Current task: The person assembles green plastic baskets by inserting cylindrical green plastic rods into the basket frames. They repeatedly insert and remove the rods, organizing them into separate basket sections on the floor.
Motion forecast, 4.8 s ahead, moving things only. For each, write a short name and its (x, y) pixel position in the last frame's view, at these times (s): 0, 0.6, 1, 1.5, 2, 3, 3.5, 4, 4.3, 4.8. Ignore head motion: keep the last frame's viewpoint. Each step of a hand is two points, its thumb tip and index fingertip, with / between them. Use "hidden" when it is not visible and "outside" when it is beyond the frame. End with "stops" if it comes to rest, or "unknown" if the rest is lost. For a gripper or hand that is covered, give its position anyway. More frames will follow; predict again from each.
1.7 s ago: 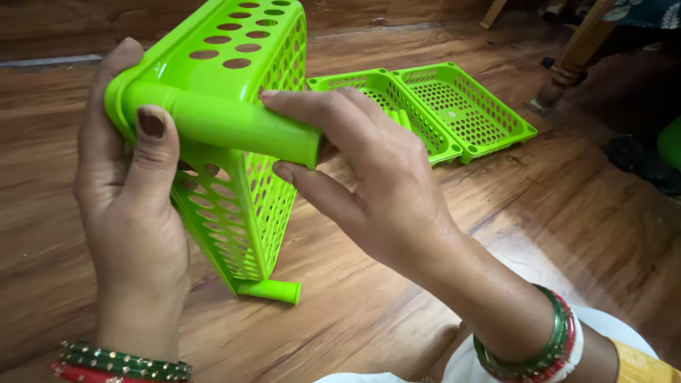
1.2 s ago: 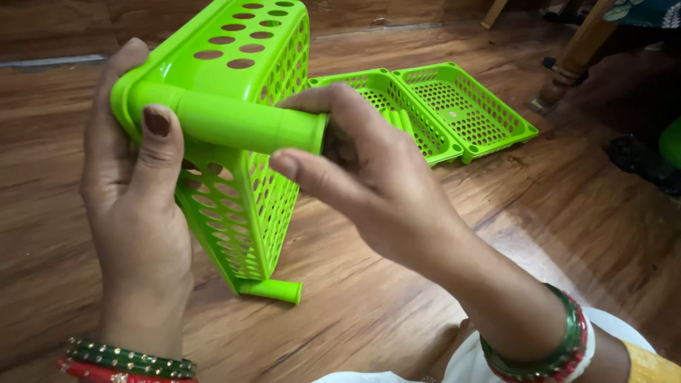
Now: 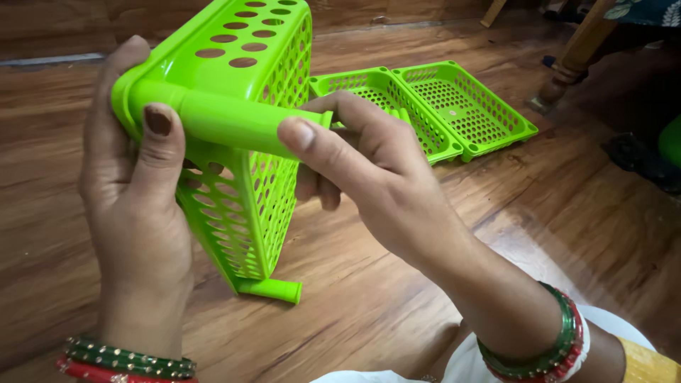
green perforated plastic basket: (234, 138) (233, 138) (234, 137) (233, 133) (231, 133) (230, 132) (232, 125) (244, 117) (247, 106) (226, 116)
short green plastic rod: (255, 127) (255, 123) (255, 124) (258, 126) (258, 125) (264, 124) (287, 123) (320, 146) (319, 140) (335, 132)
short green plastic rod: hidden hidden hidden hidden hidden hidden (325, 175) (325, 175) (325, 175) (343, 177)
left hand: (159, 117)/(146, 66) (161, 117)/(143, 61) (161, 110)/(141, 59) (159, 115)/(143, 63) (159, 112)/(141, 61) (160, 118)/(139, 64) (163, 102)/(124, 47) (190, 89)/(74, 22) (269, 112)/(189, 38) (329, 121)/(274, 72)
right hand: (294, 135)/(283, 130) (292, 145)/(289, 132) (282, 166)/(290, 91) (285, 166)/(295, 99) (294, 138)/(285, 137) (306, 163)/(289, 112) (320, 156)/(316, 100) (367, 137)/(345, 128) (374, 127)/(349, 124) (381, 119)/(363, 122)

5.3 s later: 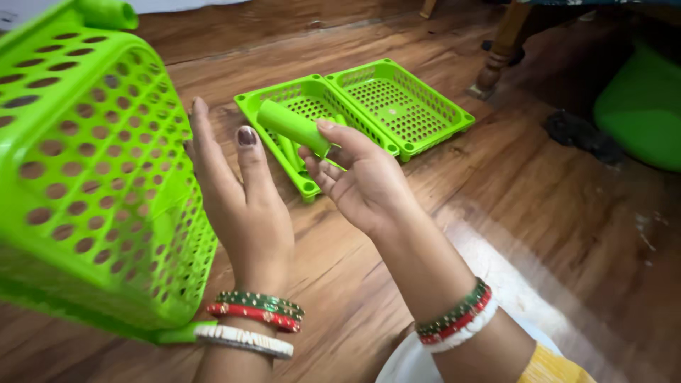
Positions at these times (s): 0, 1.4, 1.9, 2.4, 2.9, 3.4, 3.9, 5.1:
green perforated plastic basket: (96, 176) (165, 240) (147, 198) (112, 186) (93, 191) (141, 187) (181, 212) (175, 203)
short green plastic rod: (295, 128) (313, 171) (318, 165) stops
short green plastic rod: (186, 333) hidden (194, 336) (208, 328) (200, 338) outside (99, 343) (147, 265)
short green plastic rod: hidden (242, 214) (242, 214) (242, 214) (242, 214) (212, 283) (172, 377) (182, 359)
left hand: (248, 136)/(199, 102) (274, 160)/(273, 162) (272, 171)/(263, 166) (137, 299)/(68, 336) (157, 279)/(72, 280) (135, 186)/(47, 119) (172, 183)/(140, 134) (86, 222)/(93, 210)
right hand: (328, 126)/(320, 125) (324, 178)/(329, 163) (297, 178)/(296, 178) (208, 279)/(212, 242) (176, 315)/(172, 252) (111, 323)/(142, 209) (129, 305)/(183, 208) (132, 255)/(158, 274)

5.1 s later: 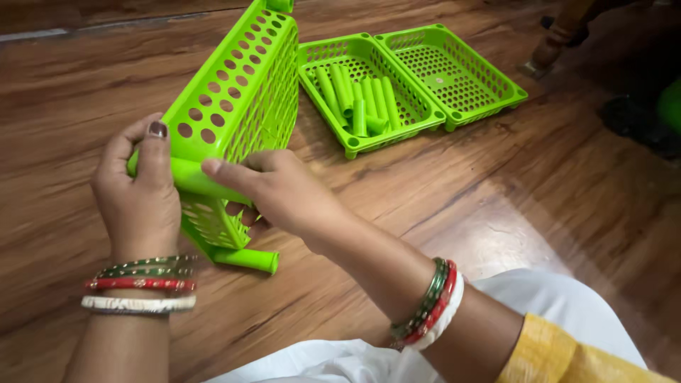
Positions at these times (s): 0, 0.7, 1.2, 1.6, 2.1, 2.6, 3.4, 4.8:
green perforated plastic basket: (234, 128) (225, 129) stops
left hand: (157, 131)/(161, 124) (153, 140)/(154, 115) (149, 145)/(153, 120) (155, 143)/(158, 118) (153, 148)/(155, 120) (150, 147)/(153, 120) stops
right hand: (205, 162)/(218, 190) (213, 213)/(217, 163) (235, 220)/(233, 175) (235, 183)/(234, 198) (230, 216)/(226, 169) (228, 212)/(237, 194) (230, 219)/(243, 194) (228, 222)/(239, 192)

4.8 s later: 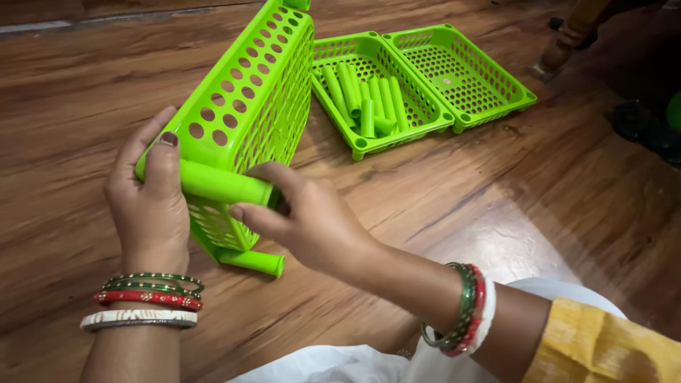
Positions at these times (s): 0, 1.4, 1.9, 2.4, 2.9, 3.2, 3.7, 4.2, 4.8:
right hand: (246, 216)/(256, 187) (251, 179)/(236, 195) (254, 178)/(247, 195) (240, 211)/(249, 173) (245, 186)/(236, 194) (239, 210)/(248, 167) (253, 214)/(253, 175) (257, 178)/(241, 196) (265, 163)/(244, 190)

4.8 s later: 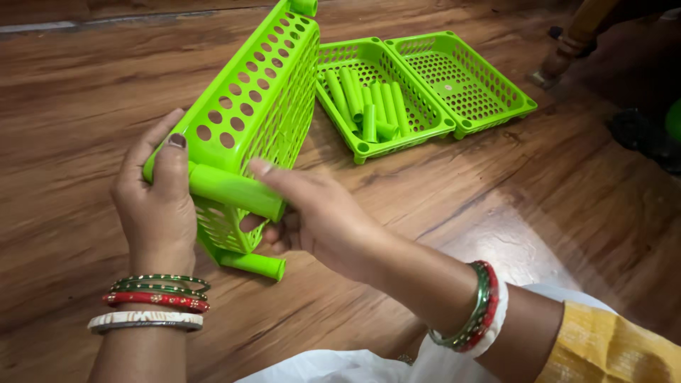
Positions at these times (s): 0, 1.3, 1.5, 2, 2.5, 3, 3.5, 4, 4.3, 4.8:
green perforated plastic basket: (249, 131) (249, 134) (249, 133) (249, 134) (247, 132) (250, 133) (245, 134) (255, 118) (255, 118) (242, 130)
short green plastic rod: (240, 191) (241, 193) (238, 194) (241, 192) (235, 192) (241, 190) (230, 190) (271, 142) (275, 140) (364, 93)
left hand: (177, 141)/(179, 119) (176, 141)/(177, 120) (176, 142)/(177, 120) (174, 141)/(176, 120) (173, 142)/(177, 120) (177, 142)/(179, 121) (171, 141)/(173, 123) (180, 127)/(128, 77) (282, 151)/(201, 64) (303, 85)/(257, 63)
right hand: (266, 170)/(244, 196) (243, 220)/(258, 183) (254, 187)/(244, 211) (243, 222)/(257, 190) (240, 220)/(246, 175) (264, 171)/(244, 197) (261, 215)/(234, 171) (299, 142)/(280, 144) (296, 133)/(279, 142) (358, 98)/(338, 106)

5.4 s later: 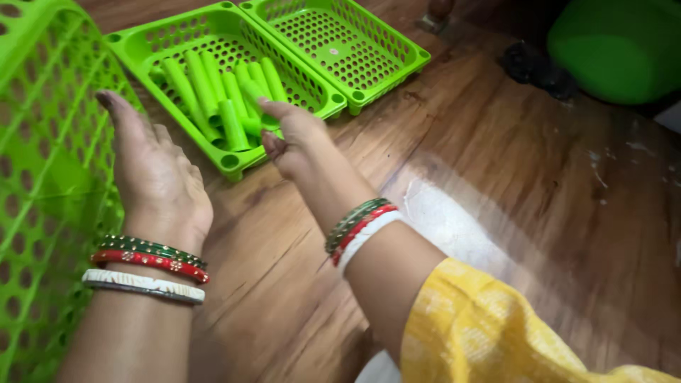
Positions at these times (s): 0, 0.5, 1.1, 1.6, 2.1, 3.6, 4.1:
green perforated plastic basket: (53, 181) (89, 183) (65, 180) outside outside outside outside
short green plastic rod: (261, 103) (254, 112) (246, 106) stops
left hand: (103, 95)/(140, 112) (151, 114)/(180, 107) (138, 114)/(166, 127) (71, 175)/(60, 144) outside outside outside
right hand: (260, 96)/(270, 108) (246, 126)/(273, 127) (249, 124)/(270, 119) (121, 184)/(130, 186) (7, 292)/(8, 226) outside outside

